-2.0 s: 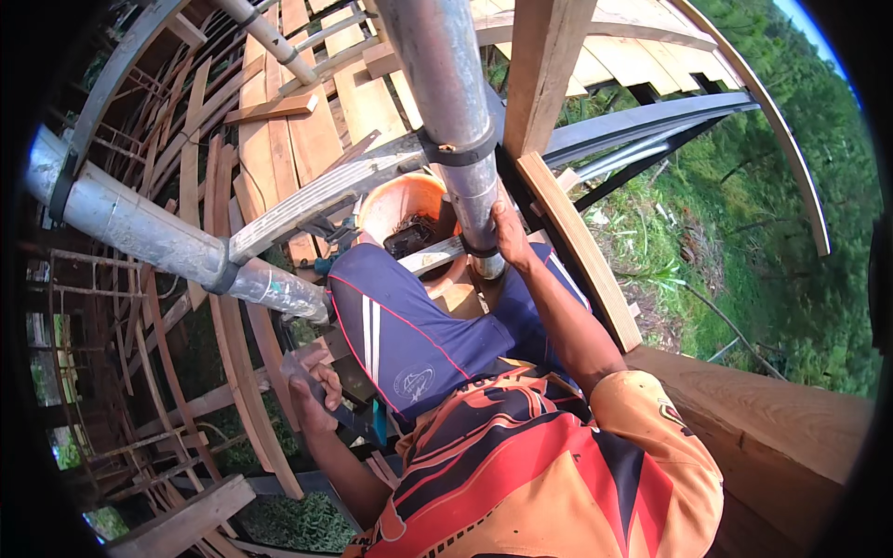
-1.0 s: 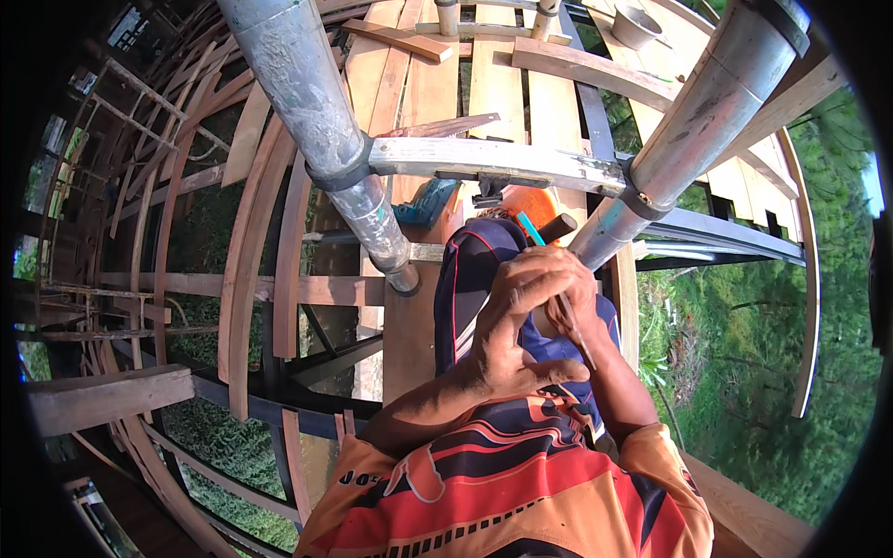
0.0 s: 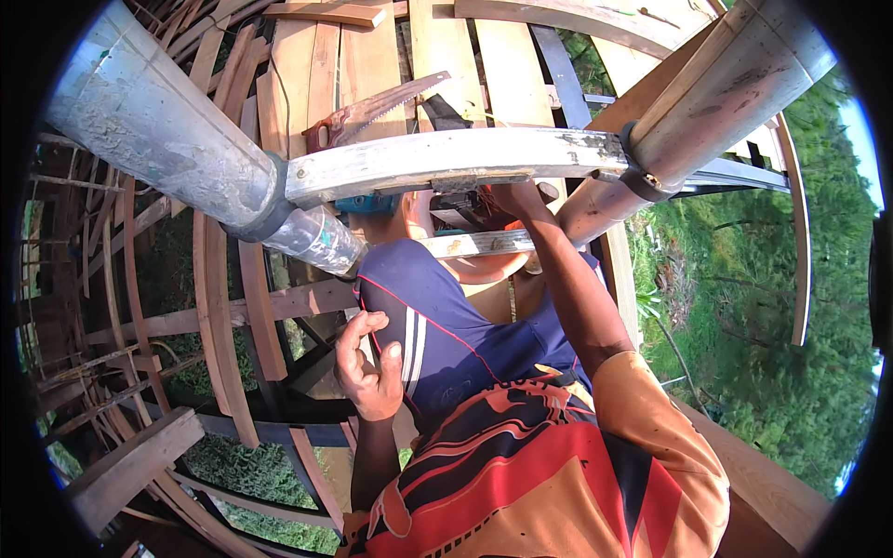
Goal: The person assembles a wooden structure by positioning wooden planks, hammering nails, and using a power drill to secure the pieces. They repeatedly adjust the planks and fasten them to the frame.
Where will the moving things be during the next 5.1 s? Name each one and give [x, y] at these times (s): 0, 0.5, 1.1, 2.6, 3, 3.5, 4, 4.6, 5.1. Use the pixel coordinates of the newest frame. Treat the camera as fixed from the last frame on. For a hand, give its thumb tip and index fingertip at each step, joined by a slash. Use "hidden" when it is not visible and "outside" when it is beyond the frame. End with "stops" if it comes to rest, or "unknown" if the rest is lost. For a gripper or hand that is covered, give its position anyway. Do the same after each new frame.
metal try square with teal handle: [455, 219] [461, 183] stops
grooved wooden plank: [621, 279] [621, 279] [621, 279] [603, 256] [609, 284] [610, 287] [605, 253] [624, 276] [624, 276]
small steel nail: hidden hidden hidden [602, 343] [601, 352] [599, 352] [601, 345] [710, 347] hidden
left hand: [393, 343]/[360, 312] [432, 324]/[409, 296] [423, 320]/[405, 295] [597, 366]/[596, 346] [594, 363]/[597, 349] [591, 364]/[596, 349] [593, 360]/[597, 343] [697, 356]/[689, 343] [674, 471]/[677, 458]
right hand: [479, 168]/[477, 152] [466, 151]/[468, 139] [485, 176]/[485, 171] [610, 363]/[643, 343] [610, 369]/[629, 360] [602, 372]/[625, 359] [603, 371]/[626, 355] [560, 287]/[551, 271] [515, 208]/[513, 204]

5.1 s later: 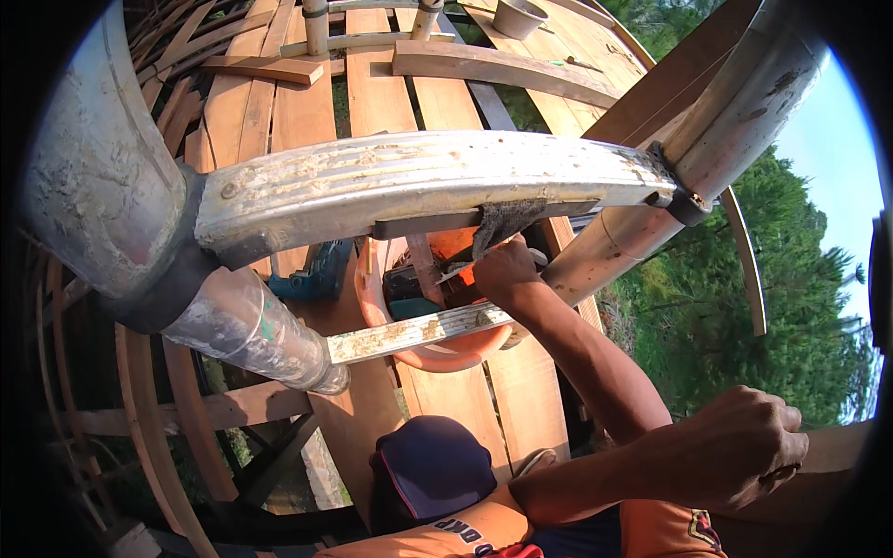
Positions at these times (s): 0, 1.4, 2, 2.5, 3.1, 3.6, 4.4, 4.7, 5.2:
hatchet with dark wooden handle: [519, 259] [613, 353] [734, 342] [799, 362] [719, 372] [684, 415] [690, 404] [691, 397] [691, 363]
grooved wooden plank: [579, 286] [579, 286] [579, 286] [579, 286] [593, 326] [567, 336] [571, 334] [570, 331] [573, 324]
small steel nail: hidden hidden [638, 296] [631, 375] hidden hidden hidden hidden hidden
left hand: [772, 479]/[770, 467] [763, 448]/[769, 434] [641, 297]/[639, 290] [634, 367]/[631, 365] [613, 401]/[614, 398] [607, 409]/[610, 407] [608, 413]/[608, 413] [609, 420]/[607, 416] [608, 427]/[602, 422]
right hand: [482, 274]/[478, 270] [555, 373]/[559, 341] [713, 372]/[717, 358] [740, 412]/[741, 400] [688, 413]/[690, 413] [678, 417]/[677, 425] [677, 418]/[678, 423] [675, 417]/[677, 421] [654, 395]/[655, 405]

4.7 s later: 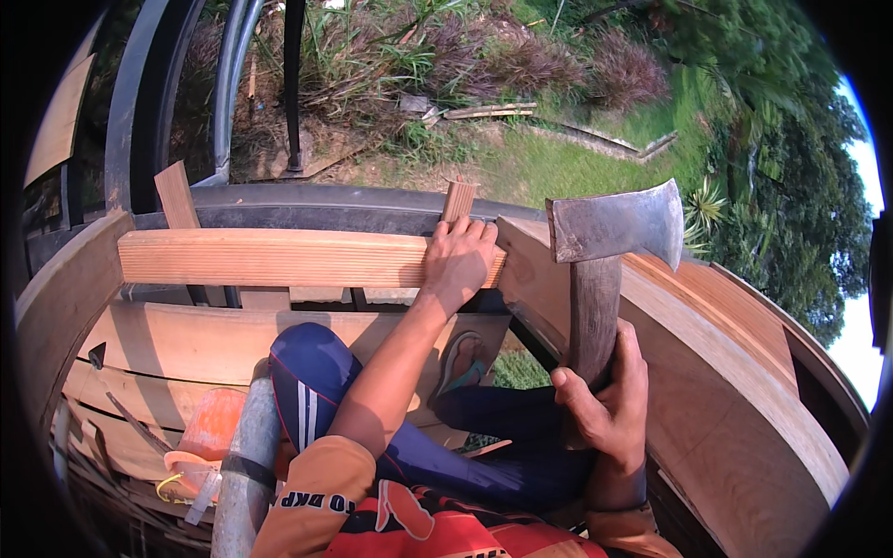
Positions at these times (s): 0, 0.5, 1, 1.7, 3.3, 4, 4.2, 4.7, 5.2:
hatchet with dark wooden handle: [596, 290] [542, 227] [543, 217] [556, 219] [481, 249] [466, 247] [467, 248] [466, 243] [458, 235]
grooved wooden plank: [307, 257] [300, 246] [303, 242] [308, 246] [294, 245] [291, 248] [291, 248] [302, 247] [304, 247]
left hand: [493, 245]/[488, 232] [502, 242]/[492, 233] [490, 219]/[483, 213] [481, 217]/[478, 215] [458, 184]/[434, 167] [468, 185]/[439, 168] [474, 189]/[439, 169] [471, 191]/[443, 178] [462, 192]/[434, 175]
right hand: [557, 372]/[587, 322] [512, 261]/[535, 251] [513, 259]/[539, 247] [525, 261]/[551, 244] [458, 285]/[475, 252] [453, 293]/[467, 256] [452, 294]/[469, 256] [450, 287]/[478, 240] [441, 284]/[473, 237]

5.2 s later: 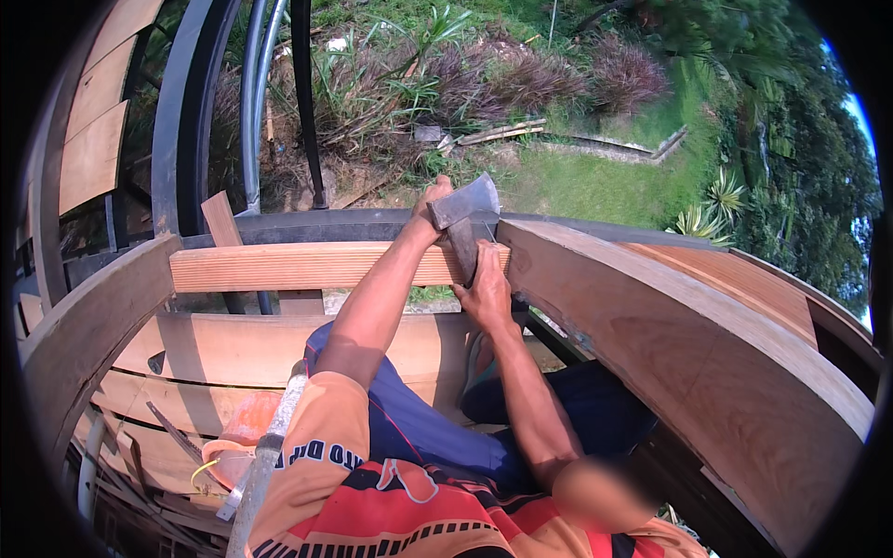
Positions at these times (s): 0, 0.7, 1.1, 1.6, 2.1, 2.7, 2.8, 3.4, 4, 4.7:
hatchet with dark wooden handle: [463, 240] [452, 235] [541, 235] [650, 347] [579, 266] [565, 255] [566, 255] [496, 175] [485, 171] [495, 187]
grooved wooden plank: [332, 265] [325, 266] [322, 259] [331, 236] [336, 243] stops
left hand: [466, 204]/[440, 192] [409, 210]/[403, 198] [410, 252]/[382, 235] [434, 261]/[422, 220] [424, 250]/[427, 229] [433, 258]/[429, 232] [433, 259]/[429, 233] [431, 248]/[431, 231] stops
right hand: [453, 285]/[476, 239] [452, 281]/[474, 239] [525, 254]/[535, 221] [651, 393]/[644, 322] [582, 287]/[576, 252] [566, 283]/[565, 245] [564, 282]/[567, 245] [522, 185]/[518, 170] [515, 187]/[509, 177] [525, 192]/[506, 175]

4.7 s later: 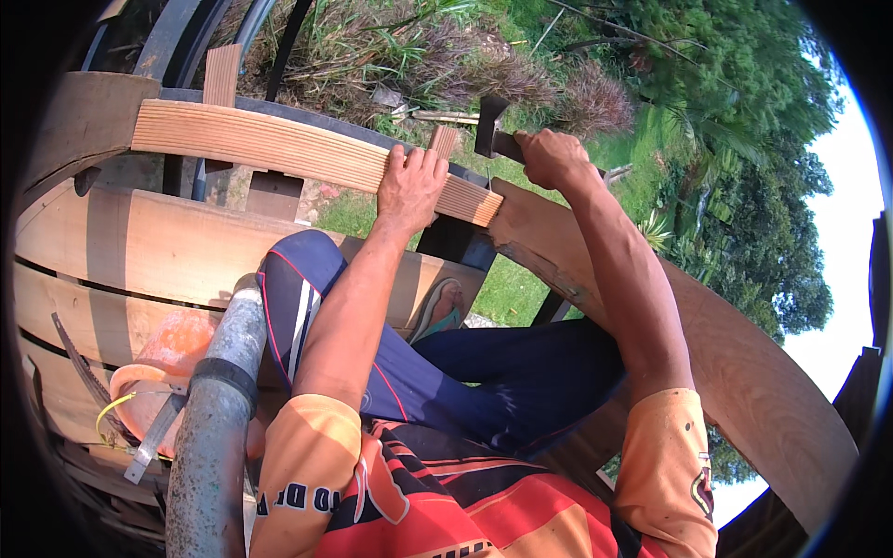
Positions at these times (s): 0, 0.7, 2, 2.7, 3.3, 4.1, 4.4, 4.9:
hatchet with dark wooden handle: [508, 145] [509, 141] [512, 146] [510, 160] [503, 141] [508, 119] [513, 94] [506, 122]
right hand: [537, 158]/[520, 138] [536, 156]/[528, 148] [539, 163]/[530, 148] [542, 170]/[525, 148] [537, 166]/[517, 141] [538, 148]/[522, 130] [536, 130]/[526, 87] [531, 153]/[521, 116]

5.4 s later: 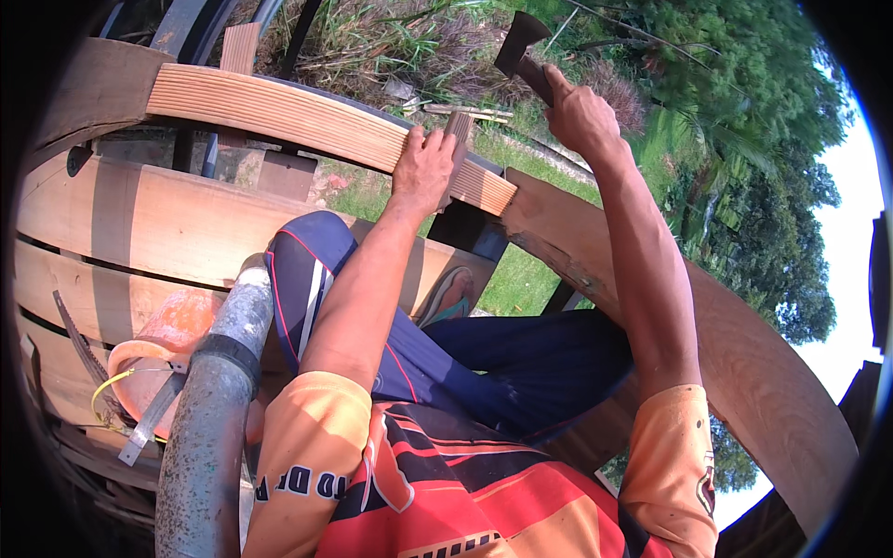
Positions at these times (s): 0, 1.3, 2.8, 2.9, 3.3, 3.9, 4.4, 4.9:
hatchet with dark wooden handle: [534, 77] [520, 154] [471, 284] [471, 280] [463, 282] [556, 366] [596, 358] [574, 400]
grooved wooden plank: [335, 126] [341, 125] [336, 144] [335, 150] [337, 153] [348, 121] stops
left hand: [439, 163]/[447, 149] [443, 169]/[450, 154] [437, 195]/[440, 161] [435, 196]/[437, 161] [435, 200]/[436, 163] [387, 274]/[361, 234] [259, 430]/[265, 421] [167, 363]/[165, 353]
right hand: [553, 112]/[549, 74] [549, 164]/[532, 150] [481, 261]/[466, 267] [479, 262]/[459, 264] [473, 269]/[456, 272] [544, 406]/[535, 352] [579, 398]/[573, 306] [567, 446]/[549, 352]

